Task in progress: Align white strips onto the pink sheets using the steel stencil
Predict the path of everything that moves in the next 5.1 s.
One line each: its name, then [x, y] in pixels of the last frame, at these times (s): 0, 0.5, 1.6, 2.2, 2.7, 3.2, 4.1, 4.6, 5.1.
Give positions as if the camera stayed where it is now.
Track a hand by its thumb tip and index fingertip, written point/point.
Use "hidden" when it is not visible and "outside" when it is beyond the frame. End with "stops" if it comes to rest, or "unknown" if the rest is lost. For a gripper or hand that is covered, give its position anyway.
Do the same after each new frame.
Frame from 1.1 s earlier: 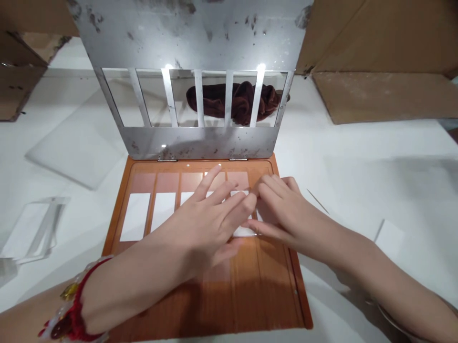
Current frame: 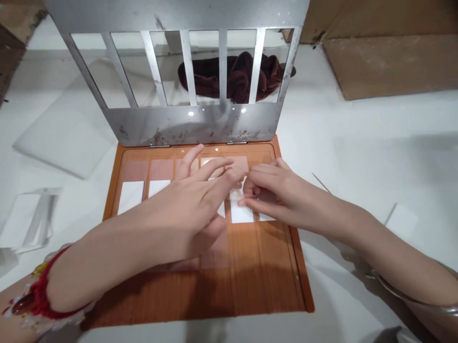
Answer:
translucent pink film strip: [242, 206] [241, 207] [241, 207] [239, 202] [239, 202] [241, 196] [243, 206] stops
left hand: [212, 207]/[248, 181] [201, 204]/[244, 180] [199, 206]/[240, 181] [236, 264]/[249, 226] [236, 264]/[248, 223] [244, 257]/[250, 221] [247, 253]/[253, 220] [242, 255]/[249, 222] [241, 252]/[248, 226]
right hand: [238, 201]/[254, 204] [240, 196]/[252, 199] [239, 190]/[249, 193] [239, 189]/[248, 189] [263, 163]/[248, 166] [249, 179]/[244, 176] [248, 191]/[245, 200] [248, 191]/[246, 202] [247, 195]/[245, 204]

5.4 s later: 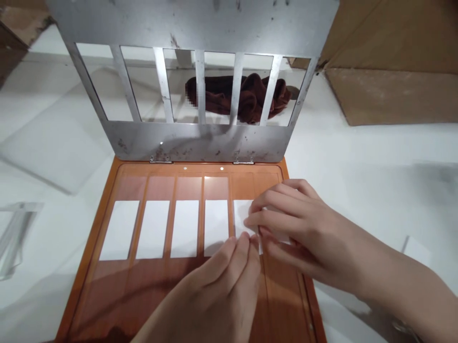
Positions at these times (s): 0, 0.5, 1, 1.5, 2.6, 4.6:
translucent pink film strip: [248, 232] [246, 239] [246, 243] [245, 247] hidden hidden
left hand: [249, 291]/[254, 258] [253, 305]/[252, 263] [255, 303]/[258, 267] [233, 304]/[244, 286] [191, 278]/[218, 253] [212, 257]/[216, 229]
right hand: [260, 231]/[249, 235] [258, 227]/[237, 228] [259, 243]/[251, 270] [260, 243]/[252, 273] [210, 299]/[232, 264] [208, 245]/[221, 248]

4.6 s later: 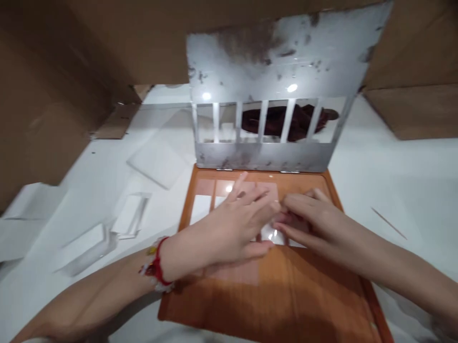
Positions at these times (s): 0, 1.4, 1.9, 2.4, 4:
translucent pink film strip: [272, 229] [274, 224] [274, 222] [274, 221] [271, 214]
right hand: [274, 225]/[282, 232] [281, 208]/[288, 216] [285, 202]/[291, 207] [296, 232]/[278, 237] [290, 199]/[269, 191]

